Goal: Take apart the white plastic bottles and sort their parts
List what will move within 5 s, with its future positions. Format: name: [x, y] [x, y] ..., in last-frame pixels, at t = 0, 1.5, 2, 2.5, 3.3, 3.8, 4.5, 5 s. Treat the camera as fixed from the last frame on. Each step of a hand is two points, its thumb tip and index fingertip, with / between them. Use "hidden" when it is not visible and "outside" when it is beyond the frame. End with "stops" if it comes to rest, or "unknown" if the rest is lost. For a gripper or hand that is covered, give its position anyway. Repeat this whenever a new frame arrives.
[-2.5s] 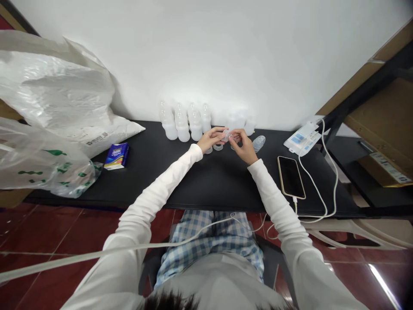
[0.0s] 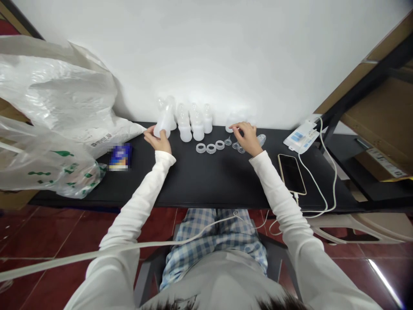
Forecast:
white plastic bottle: [163, 123] [209, 132] [227, 134] [230, 137] [229, 133] [227, 129] [226, 116] [231, 121]
translucent screw ring: hidden [223, 130] [233, 133] [243, 136] [246, 132] [243, 128] hidden hidden
left hand: [165, 130]/[159, 126] [198, 119]/[206, 130] [222, 132]/[222, 126] [224, 128]/[225, 143] [229, 122]/[227, 128] [221, 114]/[221, 124] [230, 118]/[224, 115] [231, 127]/[225, 122]
right hand: [232, 126]/[230, 129] [255, 132]/[258, 130] [242, 121]/[235, 127] [247, 127]/[240, 131] [247, 128]/[242, 124] [240, 134]/[241, 123] [238, 128]/[238, 129] [241, 132]/[241, 127]

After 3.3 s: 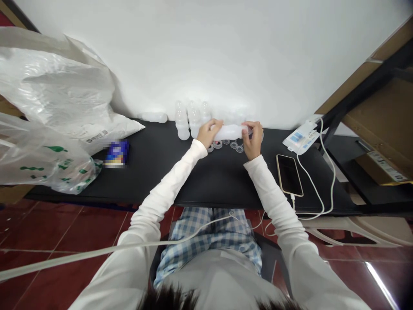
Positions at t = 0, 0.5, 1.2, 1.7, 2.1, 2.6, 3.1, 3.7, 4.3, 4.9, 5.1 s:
white plastic bottle: [226, 132] [224, 128] [225, 115] [229, 120] [235, 122] stops
translucent screw ring: [243, 132] [240, 127] hidden hidden [260, 119] [230, 135] [213, 150] [186, 148] stops
translucent screw ring: [217, 144] [217, 144] [217, 144] [217, 144] [217, 144] [217, 144] [217, 144] [217, 144] [217, 144] [208, 150] [207, 149]
clear nozzle tip: hidden hidden hidden hidden hidden [232, 135] [217, 150] [229, 153] hidden hidden hidden
left hand: [226, 120]/[224, 127] [218, 113]/[219, 123] [228, 117]/[222, 113] [230, 126]/[224, 121] [237, 130]/[232, 117] [228, 132]/[230, 130] [214, 137]/[216, 147] [190, 150]/[186, 145] [173, 139]/[170, 133] [159, 122]/[143, 118] [158, 115]/[144, 117]
right hand: [244, 128]/[240, 124] [237, 134]/[239, 122] [237, 127]/[237, 128] [239, 131]/[240, 126] [255, 123]/[258, 116] [229, 134]/[237, 135] [217, 153]/[222, 153] [233, 154]/[230, 151] [220, 150]/[216, 146] [214, 152]/[206, 146] [219, 150]/[208, 144]

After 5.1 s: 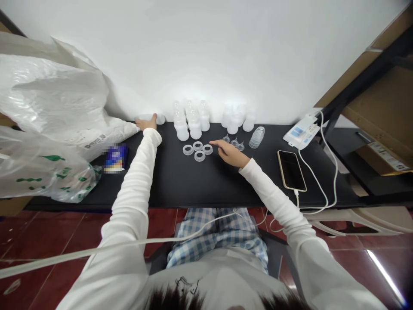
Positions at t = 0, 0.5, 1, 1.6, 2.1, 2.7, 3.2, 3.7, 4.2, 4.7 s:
white plastic bottle: [153, 119] [153, 121] [149, 128] [217, 128] [220, 137] [217, 139] [210, 134] [207, 129] [221, 118] [229, 121]
translucent screw ring: hidden hidden hidden hidden [236, 138] [232, 140] [231, 134] [250, 125] [264, 121] [268, 124]
left hand: [156, 116]/[141, 119] [152, 116]/[142, 119] [169, 116]/[154, 108] [223, 141]/[234, 134] [219, 146]/[215, 128] [207, 129]/[211, 135] [199, 125]/[202, 130] [197, 121]/[201, 125] [223, 124]/[217, 118] [226, 131]/[224, 123]
right hand: [219, 149]/[208, 144] [233, 145]/[225, 147] [234, 145]/[226, 147] [259, 117]/[239, 124] [247, 123]/[237, 136] [237, 133]/[234, 138] [228, 140]/[231, 126] [250, 129]/[246, 124] [258, 125]/[270, 115] [262, 124]/[272, 117]

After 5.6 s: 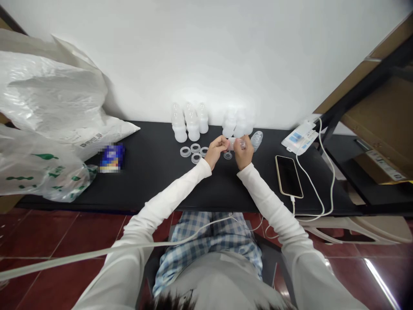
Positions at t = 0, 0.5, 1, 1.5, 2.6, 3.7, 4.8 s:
translucent screw ring: [232, 144] [219, 145] [214, 146] [222, 141] [202, 141] [197, 143] hidden
clear nozzle tip: hidden hidden hidden [224, 143] [208, 141] [237, 143] [224, 143]
clear dome cap: [241, 144] [226, 146] [220, 147] hidden [254, 147] hidden hidden
left hand: [231, 142]/[226, 147] [221, 139]/[214, 144] [219, 139]/[211, 145] [224, 135]/[216, 143] [203, 141]/[199, 145] [194, 131]/[196, 141] [208, 154]/[209, 147]
right hand: [236, 137]/[236, 144] [220, 152]/[221, 144] [224, 152]/[216, 154] [227, 142]/[227, 138] [251, 150]/[261, 143] [229, 143]/[232, 137] [223, 142]/[222, 140]

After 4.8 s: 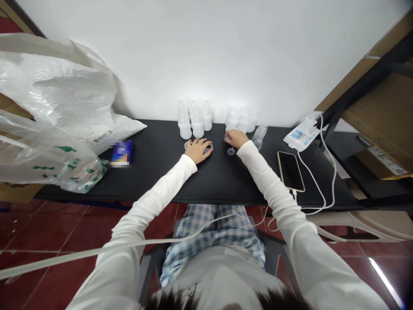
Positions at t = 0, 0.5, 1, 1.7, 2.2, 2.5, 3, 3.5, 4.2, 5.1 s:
white plastic bottle: [185, 124] [185, 124] [183, 119] [224, 131] [209, 133] [211, 133] [205, 133] [215, 126] [221, 122] hidden
translucent screw ring: hidden hidden hidden hidden [224, 133] [228, 133] [250, 128] [271, 124] [264, 129] [245, 132]
clear dome cap: hidden hidden hidden hidden hidden hidden hidden hidden [266, 131] [251, 132]
left hand: [212, 150]/[213, 143] [204, 144]/[203, 139] [188, 129]/[179, 124] [227, 137]/[221, 126] [202, 116]/[206, 128] [203, 116]/[206, 128] [196, 118]/[203, 126] [213, 123]/[216, 122] [223, 133]/[217, 127] [245, 137]/[242, 137]

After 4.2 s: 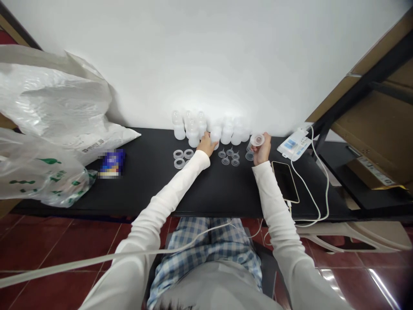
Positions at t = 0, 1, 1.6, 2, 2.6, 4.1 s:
translucent screw ring: [257, 139] [238, 143] [214, 155] [198, 153] [207, 154] [172, 160]
clear dome cap: [259, 142] [244, 143] [219, 156] [228, 149] [253, 148] [253, 155]
left hand: [217, 142]/[212, 137] [238, 148]/[236, 147] [217, 145]/[209, 151] [202, 142]/[197, 149] [207, 150]/[204, 154] [174, 164]/[166, 160]
right hand: [268, 128]/[261, 141] [244, 134]/[245, 143] [215, 158]/[217, 156] [232, 155]/[228, 154] [247, 147]/[254, 144] [210, 132]/[209, 122]

